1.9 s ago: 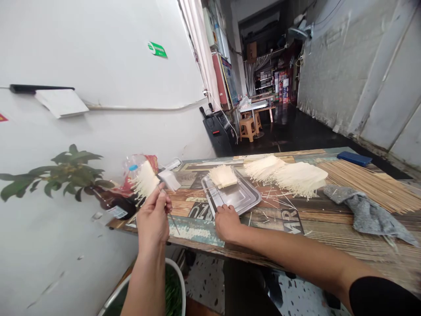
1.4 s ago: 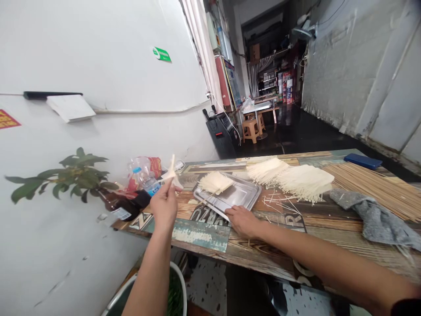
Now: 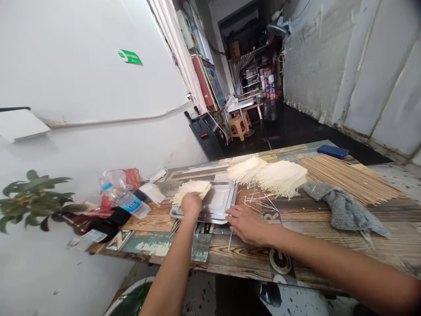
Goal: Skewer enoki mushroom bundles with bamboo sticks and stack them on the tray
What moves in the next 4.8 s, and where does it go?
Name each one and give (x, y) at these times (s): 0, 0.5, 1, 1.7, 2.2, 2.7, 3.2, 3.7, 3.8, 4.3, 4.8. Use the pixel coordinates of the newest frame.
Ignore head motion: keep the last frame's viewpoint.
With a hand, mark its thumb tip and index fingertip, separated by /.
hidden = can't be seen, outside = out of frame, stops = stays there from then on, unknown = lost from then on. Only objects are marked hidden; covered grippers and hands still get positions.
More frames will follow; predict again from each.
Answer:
enoki mushroom bundle: hidden hidden (286, 173) (287, 173) (272, 174) (311, 234) (304, 232) (305, 233) (304, 232) (306, 231) (309, 231)
bamboo skewer: hidden hidden hidden (371, 191) (399, 236) (383, 269) (379, 270) (378, 277) (372, 271) (381, 299) (378, 300)
left hand: (202, 195)/(198, 191) (220, 189)/(217, 190) (287, 180)/(282, 182) (289, 173)/(284, 167) (275, 175)/(272, 172) (324, 267)/(324, 229) (324, 247)/(307, 219) (323, 253)/(302, 218) (321, 252)/(301, 218) (320, 244)/(307, 217) (319, 244)/(309, 218)
right hand: (232, 227)/(229, 223) (358, 178)/(361, 172) unknown

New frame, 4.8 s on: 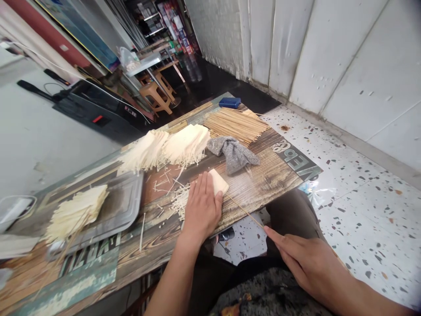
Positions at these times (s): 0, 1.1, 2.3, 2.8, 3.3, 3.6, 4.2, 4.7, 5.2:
bamboo skewer: (248, 213) (246, 213) (242, 211) (240, 210) (238, 210) (237, 209) (236, 208) (234, 207) (233, 206)
right hand: (285, 247)/(263, 227) (281, 246)/(262, 229) (274, 244)/(249, 223) (270, 242)/(245, 223) unknown

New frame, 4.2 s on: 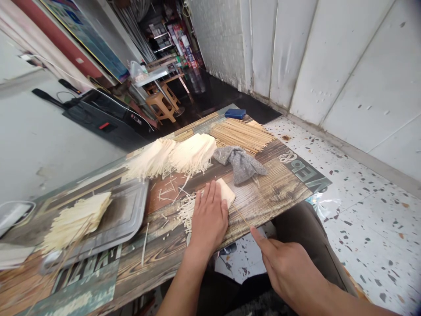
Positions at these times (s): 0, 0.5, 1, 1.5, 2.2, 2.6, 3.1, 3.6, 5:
bamboo skewer: (243, 219) (241, 218) (240, 217) (240, 217) (236, 217) (234, 215) (234, 213) (233, 211) hidden
right hand: (270, 253)/(251, 229) (266, 254)/(245, 228) (262, 253)/(244, 223) (261, 251)/(243, 222) (251, 246)/(238, 226) (248, 243)/(236, 227) (245, 240)/(235, 224) (246, 239)/(235, 216) (238, 224)/(230, 207)

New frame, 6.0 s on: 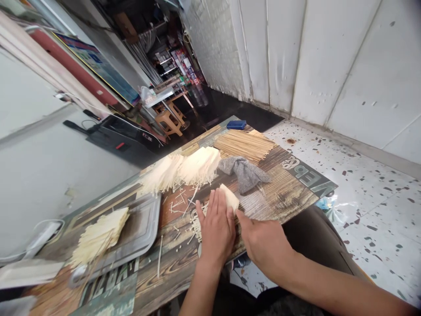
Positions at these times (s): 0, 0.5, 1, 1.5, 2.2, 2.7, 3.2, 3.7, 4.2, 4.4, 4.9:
enoki mushroom bundle: (226, 199) (225, 207) (233, 209) (235, 211) stops
bamboo skewer: hidden (234, 229) hidden hidden (248, 239) stops
left hand: (227, 208)/(222, 189) (203, 248)/(194, 224) (237, 249)/(226, 225) (231, 244)/(228, 225) (231, 244)/(228, 225) (231, 244)/(226, 226) (231, 244)/(226, 227) (233, 242)/(216, 227) stops
right hand: (246, 227)/(237, 211) (254, 241)/(238, 229) (266, 252)/(244, 235) (274, 257)/(247, 240) (283, 263)/(251, 242) (284, 262)/(250, 244) (281, 253)/(252, 242) (286, 258)/(253, 241) unknown

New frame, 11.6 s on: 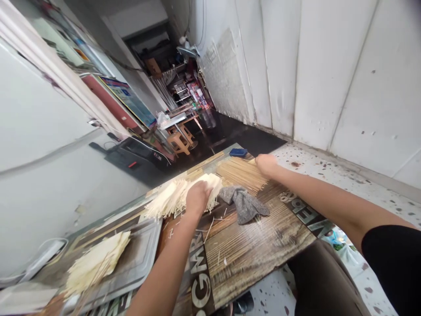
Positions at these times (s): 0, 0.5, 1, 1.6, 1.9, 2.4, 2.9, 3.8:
enoki mushroom bundle: (208, 184) (208, 185) (189, 225) (222, 241) (223, 243) stops
bamboo skewer: hidden (248, 171) (249, 226) (259, 243) (261, 244) (252, 239) (262, 280) (260, 278)
left hand: (211, 188)/(209, 186) (209, 185)/(205, 183) (195, 227)/(195, 219) (229, 264)/(227, 225) (235, 255)/(221, 229) (237, 254)/(224, 226) (234, 252)/(224, 227) (234, 251)/(223, 227)

